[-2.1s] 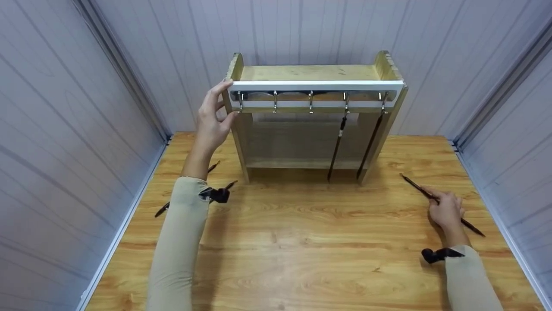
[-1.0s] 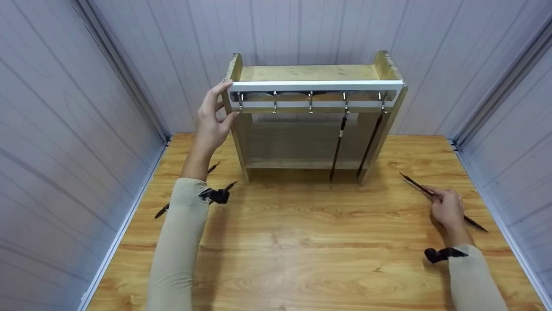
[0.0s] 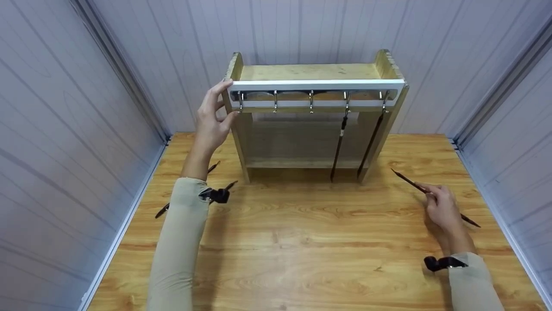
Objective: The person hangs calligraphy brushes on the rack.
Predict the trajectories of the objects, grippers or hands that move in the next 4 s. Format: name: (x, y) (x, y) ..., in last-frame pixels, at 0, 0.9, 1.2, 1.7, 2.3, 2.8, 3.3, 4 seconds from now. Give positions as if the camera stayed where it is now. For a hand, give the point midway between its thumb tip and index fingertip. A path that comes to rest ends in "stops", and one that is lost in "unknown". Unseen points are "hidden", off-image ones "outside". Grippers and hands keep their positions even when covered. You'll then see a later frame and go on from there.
dark calligraphy brush: (436, 198) (419, 200) (412, 200) (399, 195) (367, 188) (345, 175) (339, 170) (333, 164)
right hand: (419, 187) (402, 193) (393, 191) (376, 186) (351, 180) (337, 171) (332, 163) (327, 155)

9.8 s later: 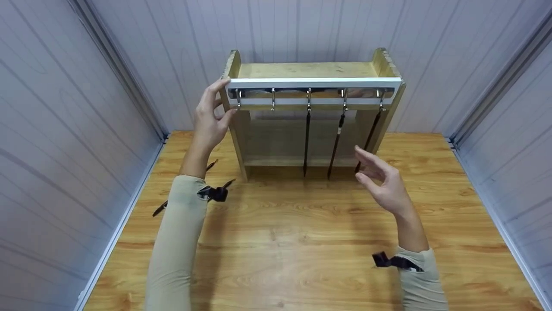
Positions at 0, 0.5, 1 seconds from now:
right hand: (354, 162) (387, 154) (403, 130)

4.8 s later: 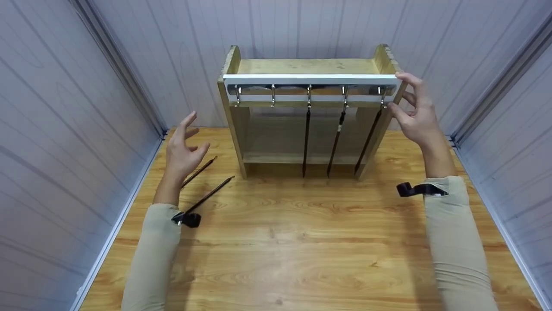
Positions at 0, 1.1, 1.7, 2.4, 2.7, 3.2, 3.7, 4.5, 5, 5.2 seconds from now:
dark calligraphy brush: (199, 204) (199, 204) (199, 204) (200, 204) (200, 205) (199, 205) (198, 201) (200, 189) (209, 177) (213, 172)
left hand: (199, 126) (186, 178) (196, 191) (202, 200) (200, 201) (199, 202) (199, 197) (201, 185) (207, 175) (210, 171)

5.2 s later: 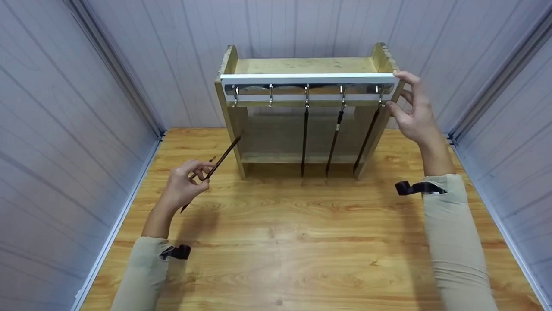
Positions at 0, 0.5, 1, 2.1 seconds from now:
dark calligraphy brush: (211, 173) (223, 160) (236, 153) (235, 150)
left hand: (209, 172) (218, 162) (232, 153) (232, 149)

